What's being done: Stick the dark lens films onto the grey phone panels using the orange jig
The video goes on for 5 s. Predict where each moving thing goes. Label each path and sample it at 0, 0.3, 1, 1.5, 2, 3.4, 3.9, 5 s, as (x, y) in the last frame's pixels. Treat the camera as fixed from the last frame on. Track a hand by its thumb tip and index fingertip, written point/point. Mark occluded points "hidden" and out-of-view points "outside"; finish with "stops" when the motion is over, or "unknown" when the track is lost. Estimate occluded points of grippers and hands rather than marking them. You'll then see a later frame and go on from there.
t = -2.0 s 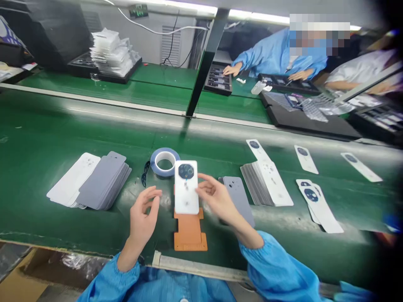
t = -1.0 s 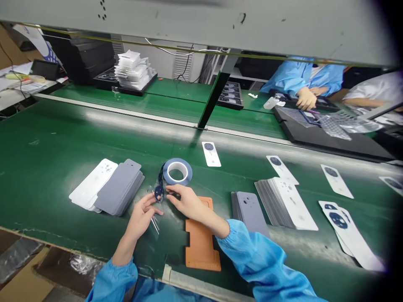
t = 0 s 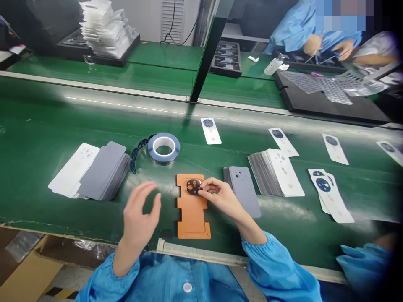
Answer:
phone back panel, white face and grey inside: (244, 190) (244, 190) (244, 190) (244, 190) (244, 190) (193, 206) (193, 207) (192, 168)
round dark lens film: (194, 186) (190, 189) (190, 187) (191, 188) (190, 188) hidden hidden (191, 153)
left hand: (157, 194)/(155, 184) (182, 188)/(180, 188) (184, 188)/(179, 189) (183, 190)/(179, 190) (181, 191)/(180, 191) (188, 208)/(181, 178) (188, 210)/(191, 189) (161, 185)/(159, 177)
right hand: (197, 191)/(201, 190) (195, 193)/(197, 191) (195, 192)/(196, 191) (198, 189)/(208, 191) (200, 188)/(206, 189) (195, 189)/(195, 180) (199, 196)/(189, 188) (203, 173)/(198, 162)

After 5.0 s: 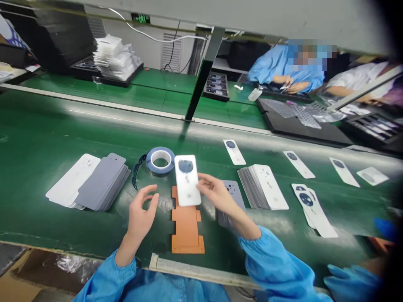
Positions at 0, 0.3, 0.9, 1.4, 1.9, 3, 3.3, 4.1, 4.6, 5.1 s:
phone back panel, white face and grey inside: (187, 180) (191, 145) (239, 157) stops
round dark lens film: (186, 165) (191, 137) (237, 150) stops
round dark lens film: hidden hidden (147, 192) (151, 198) (189, 198) (185, 199) (186, 199) (186, 199) (186, 199) (188, 197)
clear tape strip carrying dark lens films: (137, 169) (137, 169) (147, 175) (148, 176) (141, 170) stops
left hand: (158, 194)/(156, 187) (141, 192)/(130, 180) (149, 198)/(149, 186) (147, 191)/(152, 192) (153, 197)/(149, 192) (180, 197)/(174, 199) stops
right hand: (196, 184)/(193, 175) (197, 150)/(196, 146) (171, 178)/(167, 177) (158, 197)/(156, 198) (195, 202)/(195, 200) (192, 201)/(189, 198) (191, 202)/(188, 198) (192, 203)/(189, 199) (193, 203)/(191, 199) (194, 202)/(196, 197)

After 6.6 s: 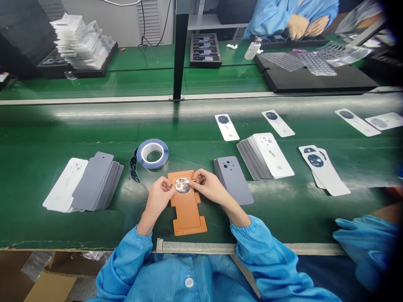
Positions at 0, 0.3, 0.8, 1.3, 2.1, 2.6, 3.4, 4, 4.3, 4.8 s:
phone back panel, white face and grey inside: (235, 180) (235, 180) (235, 180) (231, 179) (181, 200) (179, 207) (167, 210) (175, 151) (178, 131) (194, 135)
round dark lens film: (183, 185) (182, 185) (182, 187) (182, 187) hidden hidden hidden (173, 136) (178, 123) (192, 126)
clear tape strip carrying dark lens films: (133, 165) (133, 165) (133, 165) (133, 165) (133, 165) (133, 165) (133, 165) (133, 165) (140, 174) (140, 168)
left hand: (175, 187)/(171, 188) (176, 188)/(172, 189) (170, 188)/(169, 189) (172, 203)/(170, 185) (179, 204)/(168, 179) (179, 206)/(180, 185) (166, 195)/(165, 184) (145, 190)/(138, 178) (140, 190)/(138, 182) (141, 193)/(143, 181)
right hand: (190, 182)/(195, 182) (189, 182)/(195, 182) (224, 171)/(225, 153) (235, 160)/(237, 155) (185, 181)/(184, 178) (185, 186)/(182, 181) (187, 215)/(182, 199) (189, 156)/(190, 144) (187, 134)/(190, 127) (173, 164)/(172, 165)

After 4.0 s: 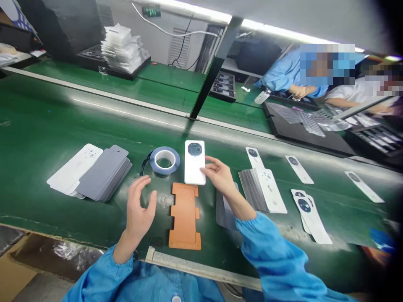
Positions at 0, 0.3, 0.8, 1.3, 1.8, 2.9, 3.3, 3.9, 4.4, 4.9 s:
phone back panel, white face and grey inside: (195, 162) (194, 145) (229, 154) stops
round dark lens film: (195, 148) (195, 138) (238, 155) stops
round dark lens film: hidden hidden (149, 184) (152, 196) (183, 203) (185, 196) stops
clear tape strip carrying dark lens films: (145, 163) (146, 175) (149, 169) (149, 173) (138, 160) stops
left hand: (155, 191)/(150, 178) (146, 190)/(143, 182) (148, 194)/(150, 183) (146, 197)/(150, 191) (143, 195)/(141, 184) (177, 194)/(169, 197) stops
right hand: (199, 170)/(201, 160) (197, 149)/(201, 144) (182, 173)/(180, 174) (158, 190)/(156, 191) (190, 205)/(189, 206) (195, 200)/(192, 199) (195, 200)/(193, 199) (195, 201)/(193, 199) (193, 199)/(194, 198) (192, 195)/(195, 195)

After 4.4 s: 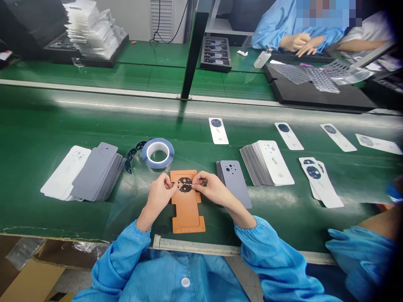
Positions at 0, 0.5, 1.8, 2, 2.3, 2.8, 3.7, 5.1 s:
phone back panel, white face and grey inside: (236, 183) (236, 183) (236, 183) (237, 184) (241, 183) (207, 195) (187, 202) (195, 199)
left hand: (176, 184)/(169, 186) (176, 184)/(169, 187) (177, 200)/(175, 183) (183, 207)/(175, 176) (183, 207)/(174, 176) (182, 203)/(173, 175) (183, 205)/(181, 177) (174, 192)/(172, 189)
right hand: (192, 185)/(193, 184) (191, 181)/(195, 181) (231, 169)/(232, 159) (235, 166)/(237, 157) (240, 162)/(241, 156) (216, 171)/(217, 164) (190, 196)/(183, 183) (190, 213)/(189, 194)

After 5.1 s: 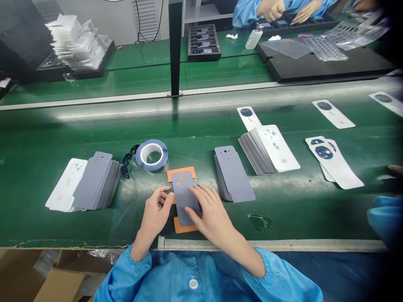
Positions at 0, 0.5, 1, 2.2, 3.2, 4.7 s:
phone back panel, white face and grey inside: (186, 199) (166, 205) (174, 183) (208, 115) stops
round dark lens film: hidden (168, 185) (168, 165) (205, 105) stops
round dark lens film: hidden hidden hidden (143, 185) (185, 187) (182, 182)
clear tape strip carrying dark lens films: (127, 159) (127, 159) (127, 159) (138, 171) (134, 157) (134, 157)
left hand: (170, 192)/(170, 189) (169, 190)/(173, 194) (163, 185)/(168, 185) (148, 193)/(152, 186) (162, 190)/(161, 186) (174, 184)/(169, 189)
right hand: (188, 212)/(186, 193) (183, 212)/(180, 197) (197, 188)/(194, 172) (157, 184)/(152, 181) (189, 188)/(190, 178) (188, 177)/(194, 177)

